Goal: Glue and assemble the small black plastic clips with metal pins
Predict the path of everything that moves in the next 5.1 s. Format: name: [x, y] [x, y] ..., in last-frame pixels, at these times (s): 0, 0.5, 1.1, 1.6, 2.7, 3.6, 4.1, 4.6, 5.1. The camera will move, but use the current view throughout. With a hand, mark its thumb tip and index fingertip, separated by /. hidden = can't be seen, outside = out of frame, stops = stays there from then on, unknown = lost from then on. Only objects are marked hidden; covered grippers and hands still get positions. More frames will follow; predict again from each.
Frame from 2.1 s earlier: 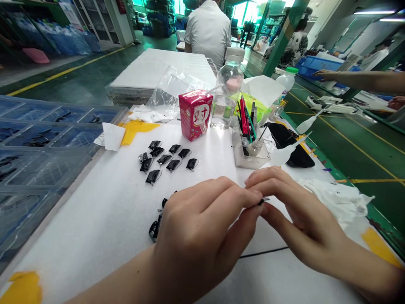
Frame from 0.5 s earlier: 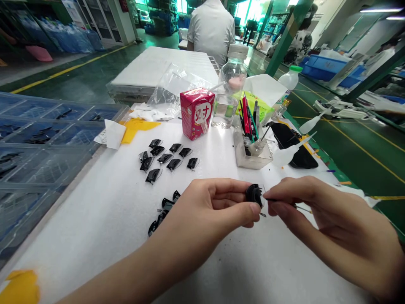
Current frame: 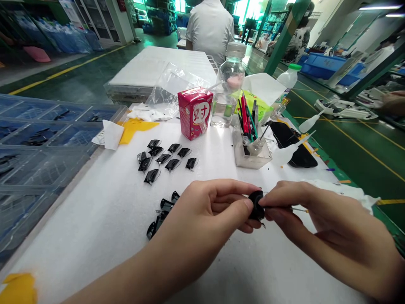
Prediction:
small black plastic clip with metal pin: [256, 205] [257, 210] [256, 213] [256, 212] [252, 207] [249, 209] [252, 200] [249, 203] [251, 205]
thin black applicator stick: [296, 209] [292, 210] [285, 212] [286, 210] hidden hidden [299, 207] [252, 269] [270, 255]
left hand: [261, 201]/[277, 194] [262, 207]/[275, 201] [261, 216]/[270, 215] [263, 213]/[270, 207] [252, 223]/[262, 236] [248, 220]/[248, 235] [254, 205]/[267, 210] [246, 201]/[261, 215] [250, 207]/[265, 215]
right hand: [270, 214]/[259, 213] [269, 214]/[262, 217] [268, 222]/[263, 228] [269, 216]/[261, 220] [271, 209]/[256, 210] [259, 208]/[250, 206] [250, 230]/[254, 227] [267, 277]/[271, 294] [266, 197]/[254, 187]

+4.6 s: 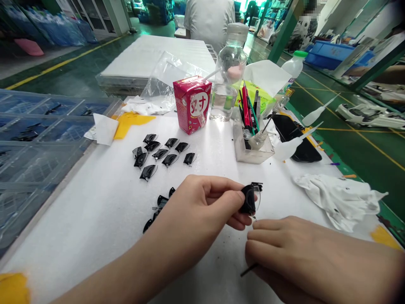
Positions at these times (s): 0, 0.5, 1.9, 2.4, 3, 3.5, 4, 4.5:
small black plastic clip with metal pin: [249, 200] [251, 203] [255, 210] [257, 211] [254, 213] [258, 215] [258, 217] [258, 220]
thin black applicator stick: [252, 268] [267, 260] stops
left hand: [246, 198]/[262, 213] [250, 204]/[266, 213] [253, 215]/[246, 200] [254, 217]/[241, 205] [256, 219]/[236, 211] [259, 222]/[239, 208] [255, 224]/[234, 211] [254, 230]/[231, 218]
right hand: [267, 274]/[271, 293] [268, 194]/[254, 183] [250, 211]/[252, 205] [251, 214]/[253, 208] [250, 212]/[257, 214] [258, 210]/[262, 212] [253, 212]/[254, 212] [254, 219]/[258, 220]

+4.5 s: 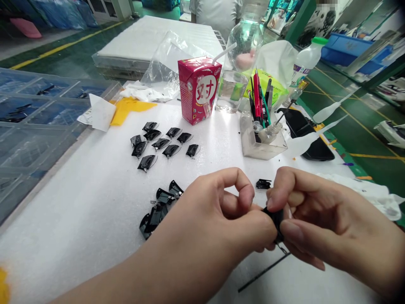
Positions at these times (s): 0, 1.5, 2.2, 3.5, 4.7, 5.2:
small black plastic clip with metal pin: [275, 222] [281, 226] [285, 230] [287, 222] [267, 204] [212, 148]
left hand: [269, 233]/[241, 217] [268, 237]/[237, 220] [278, 228]/[243, 210] [288, 219]/[252, 208] [272, 196]/[267, 188] [217, 135]/[212, 145]
right hand: [272, 221]/[275, 222] [281, 225]/[276, 220] [286, 219]/[277, 219] [297, 214]/[271, 201] [262, 205]/[263, 194] [272, 198]/[264, 183]

